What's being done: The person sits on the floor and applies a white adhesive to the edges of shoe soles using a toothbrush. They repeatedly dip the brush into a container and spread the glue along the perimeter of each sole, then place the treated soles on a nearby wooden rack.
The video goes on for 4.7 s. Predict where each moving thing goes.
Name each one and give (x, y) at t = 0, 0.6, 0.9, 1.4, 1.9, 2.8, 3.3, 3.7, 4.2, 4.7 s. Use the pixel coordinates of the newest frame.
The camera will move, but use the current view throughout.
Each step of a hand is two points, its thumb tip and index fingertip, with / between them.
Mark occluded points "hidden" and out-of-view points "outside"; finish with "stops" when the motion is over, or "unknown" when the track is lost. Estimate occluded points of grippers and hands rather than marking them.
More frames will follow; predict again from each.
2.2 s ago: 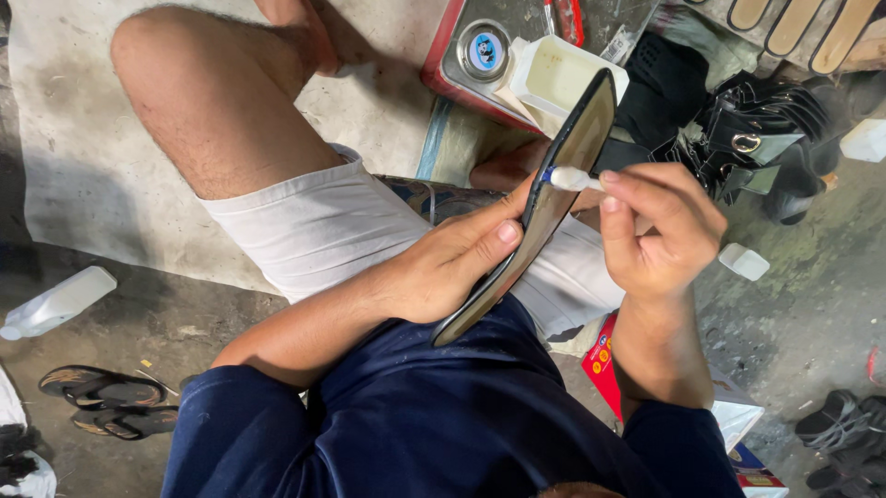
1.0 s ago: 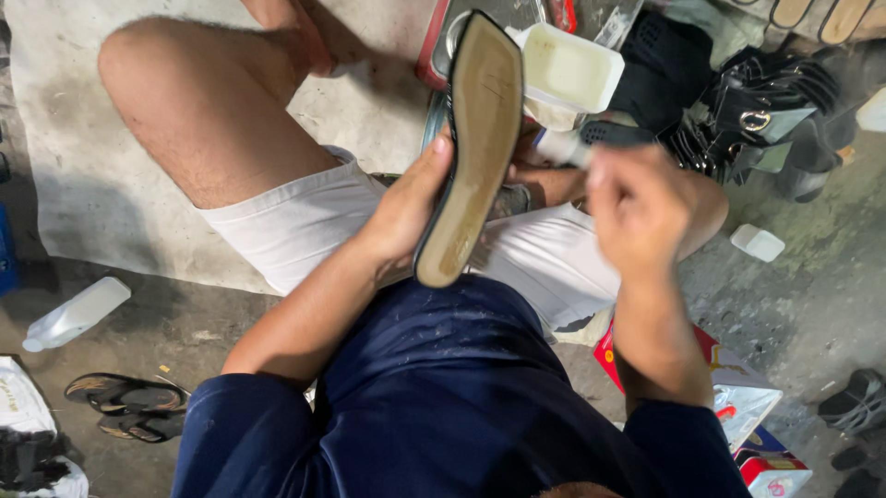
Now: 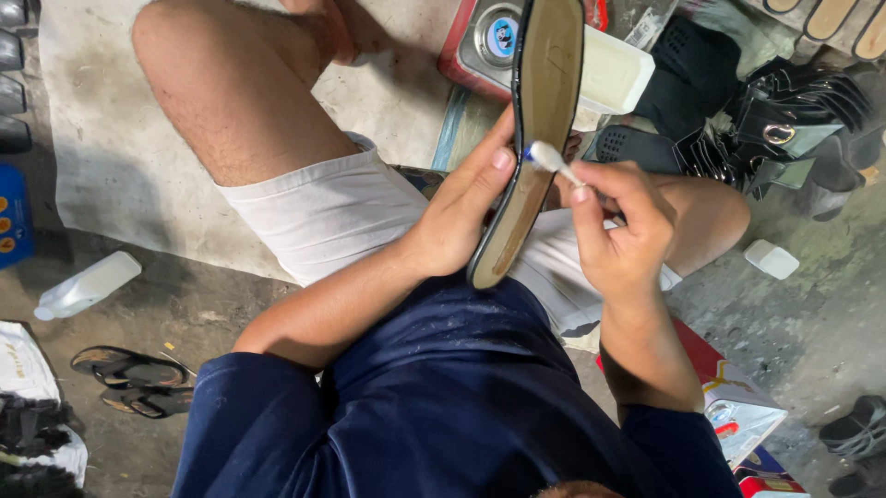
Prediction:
white and blue toothbrush: (570, 176) (552, 225) (550, 218) (537, 241) (536, 246) (671, 98) (820, 122) (804, 91) (816, 92) (803, 106)
tan sole with black edge: (537, 138) (533, 132) (538, 133) (532, 145) (542, 155) (553, 177) outside hidden hidden hidden
left hand: (503, 152)/(521, 97) (501, 133)/(515, 78) (507, 126)/(516, 79) (502, 126)/(523, 90) (513, 125)/(546, 108) (498, 189)/(531, 152) unknown
right hand: (576, 189)/(577, 175) (565, 222)/(568, 215) (561, 220)/(562, 212) (548, 234)/(546, 228) (549, 243)/(539, 239) (673, 142)/(669, 117) (811, 129)/(837, 113) (800, 108)/(818, 93) (806, 110)/(825, 93) (797, 106)/(817, 99)

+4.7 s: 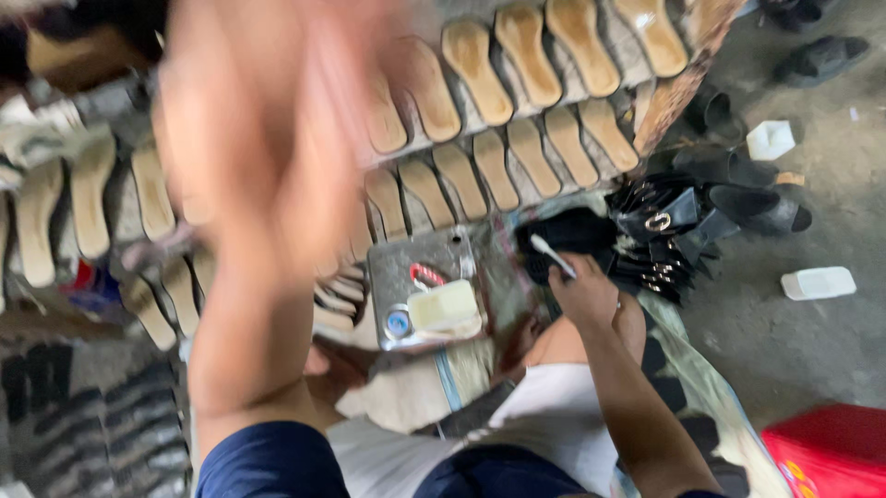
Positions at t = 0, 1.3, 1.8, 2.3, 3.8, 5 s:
white and blue toothbrush: (562, 264) (505, 224) (512, 209) (501, 208) (516, 268) (415, 350)
stack of tan soles: (334, 310) (298, 316) (314, 311) (328, 308) (343, 389) (346, 379)
left hand: outside (309, 307)/(294, 327) unknown
right hand: (559, 267)/(564, 257) (491, 233)/(501, 223) (501, 218)/(518, 225) (493, 222)/(502, 219) (492, 271)/(499, 268) (394, 372)/(396, 361)

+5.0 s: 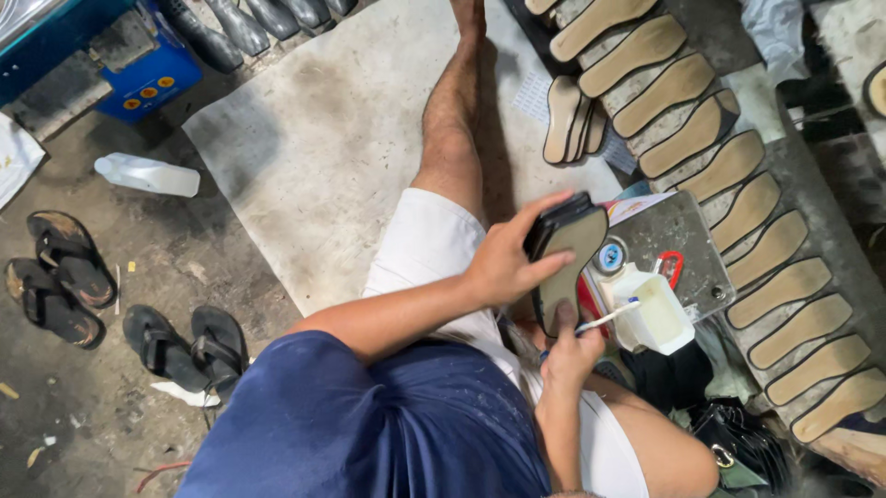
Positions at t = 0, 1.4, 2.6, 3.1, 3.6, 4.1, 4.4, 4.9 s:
white and blue toothbrush: (595, 324) (657, 385) (666, 367) (633, 373) (625, 366) (597, 370) (583, 372) (596, 368)
stack of tan soles: (565, 260) (590, 295) (554, 299) (592, 342) (590, 341) (589, 326) (584, 315) (590, 320)
tan sole with black edge: (569, 266) (595, 302) (563, 308) (598, 354) (596, 352) (597, 334) stops
left hand: (565, 262)/(561, 195) (577, 287)/(593, 229) (550, 300)/(565, 293) (576, 348)/(598, 319) (580, 344)/(598, 318) (580, 313)/(596, 293) (581, 295)/(592, 275) (586, 301)/(597, 285)
right hand: (565, 302)/(568, 296) (617, 359)/(637, 358) (669, 389)/(669, 376) (629, 387)/(639, 374) (628, 374)/(638, 367) (603, 372)/(607, 367) (587, 375)/(592, 368) (601, 381)/(606, 371)

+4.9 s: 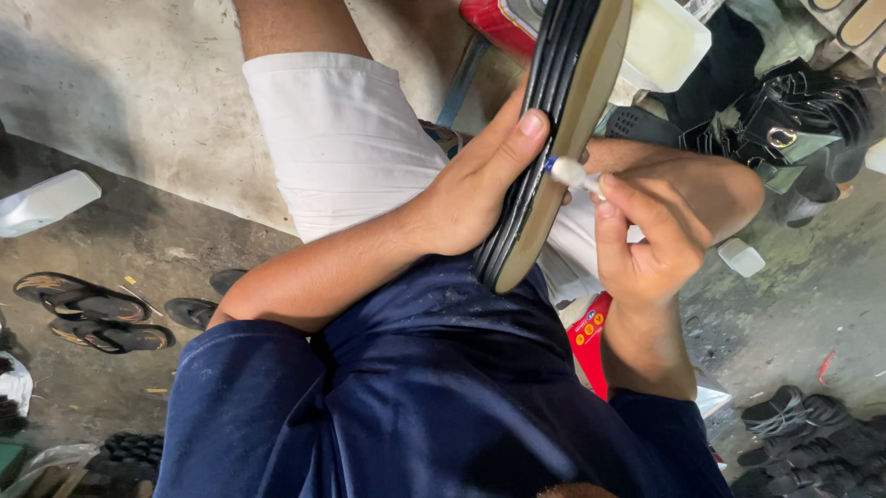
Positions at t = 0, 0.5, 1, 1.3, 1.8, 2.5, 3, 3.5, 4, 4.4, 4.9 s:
white and blue toothbrush: (592, 185) (564, 246) (764, 199) (738, 117) (695, 103) (729, 132) (682, 142) (683, 140) (671, 138) (739, 57) (718, 145)
stack of tan soles: (556, 136) (526, 127) (530, 140) (534, 116) (484, 4) (565, 65) (601, 107) (616, 99) (612, 123) (495, 120) (490, 118)
tan sole with black edge: (573, 141) (542, 129) (543, 149) (535, 131) (494, 7) (582, 78) (621, 121) (647, 98) (636, 130) (502, 122) (498, 120)
left hand: (535, 119)/(553, 58) (505, 81)/(531, 25) (519, 91)/(570, 157) (431, 57)/(556, 136) (508, 81)/outside (565, 145)/(563, 97) (586, 170)/(620, 77) (576, 191)/(615, 73) (573, 217)/(602, 63) (473, 64)/(541, 91) (459, 68)/(529, 107)
right hand: (605, 198)/(606, 185) (576, 232)/(578, 226) (677, 202)/(691, 145) (661, 141)/(643, 105) (682, 119)/(707, 103) (720, 147)/(740, 122) (668, 158)/(703, 133) (679, 148)/(706, 134) (677, 145)/(698, 132) (737, 72)/(743, 50) (712, 141)/(713, 133)

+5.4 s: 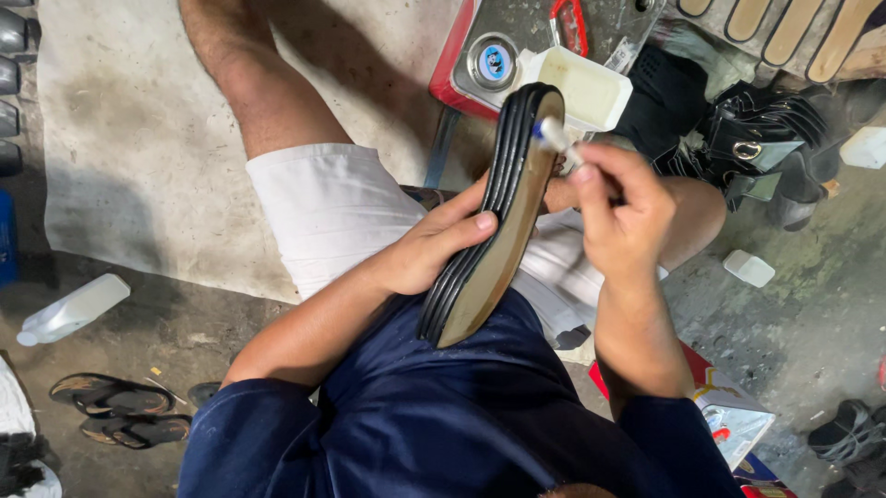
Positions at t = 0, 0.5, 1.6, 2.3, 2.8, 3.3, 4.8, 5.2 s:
white and blue toothbrush: (574, 158) (558, 190) (546, 232) (529, 256) (539, 216) (622, 114) (499, 242) (498, 248)
stack of tan soles: (501, 219) (499, 200) (495, 184) (483, 192) (448, 162) (446, 160) (478, 215) (473, 218)
tan sole with black edge: (518, 224) (516, 203) (513, 184) (497, 193) (456, 162) (453, 160) (494, 212) (488, 212)
left hand: (490, 217)/(525, 171) (490, 205)/(514, 144) (489, 176)/(473, 110) (465, 164)/(491, 123) (427, 125)/(488, 149) (421, 131)/(482, 148) (474, 165)/(506, 203) (474, 164)/(510, 195)
right hand: (582, 168)/(586, 153) (564, 192)/(569, 181) (551, 231)/(552, 220) (535, 241)/(536, 236) (547, 206)/(546, 202) (633, 130)/(627, 119) (509, 237)/(509, 232) (505, 241)/(502, 236)

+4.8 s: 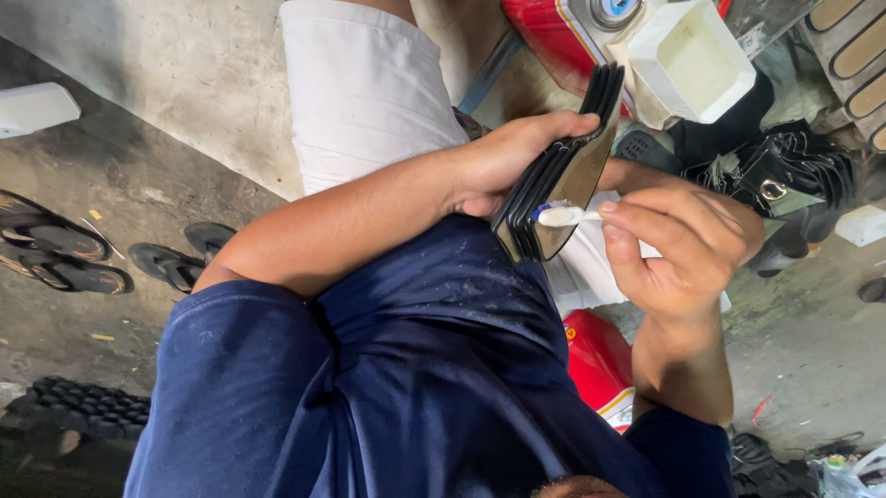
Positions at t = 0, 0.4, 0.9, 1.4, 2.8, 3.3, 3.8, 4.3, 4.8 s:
white and blue toothbrush: (595, 214) (593, 221) (613, 241) (584, 244) hidden outside outside (747, 81) (706, 160)
stack of tan soles: (561, 173) (555, 175) (559, 167) (581, 128) (556, 147) (579, 119) (561, 73) (545, 90) (613, 147)
tan sole with black edge: (581, 177) (576, 174) (576, 169) (595, 131) hidden hidden hidden hidden hidden
left hand: (589, 114)/(596, 172) (589, 112)/(608, 164) (591, 97)/(621, 157) (586, 82)/(630, 67) (593, 100)/(620, 138) (604, 56)/(634, 124) (558, 16)/(603, 48) (538, 46)/(573, 42) (612, 145)/(647, 109)
right hand: (610, 214)/(613, 208) (604, 216)/(605, 210) (624, 236)/(628, 228) (591, 239)/(598, 230) unknown

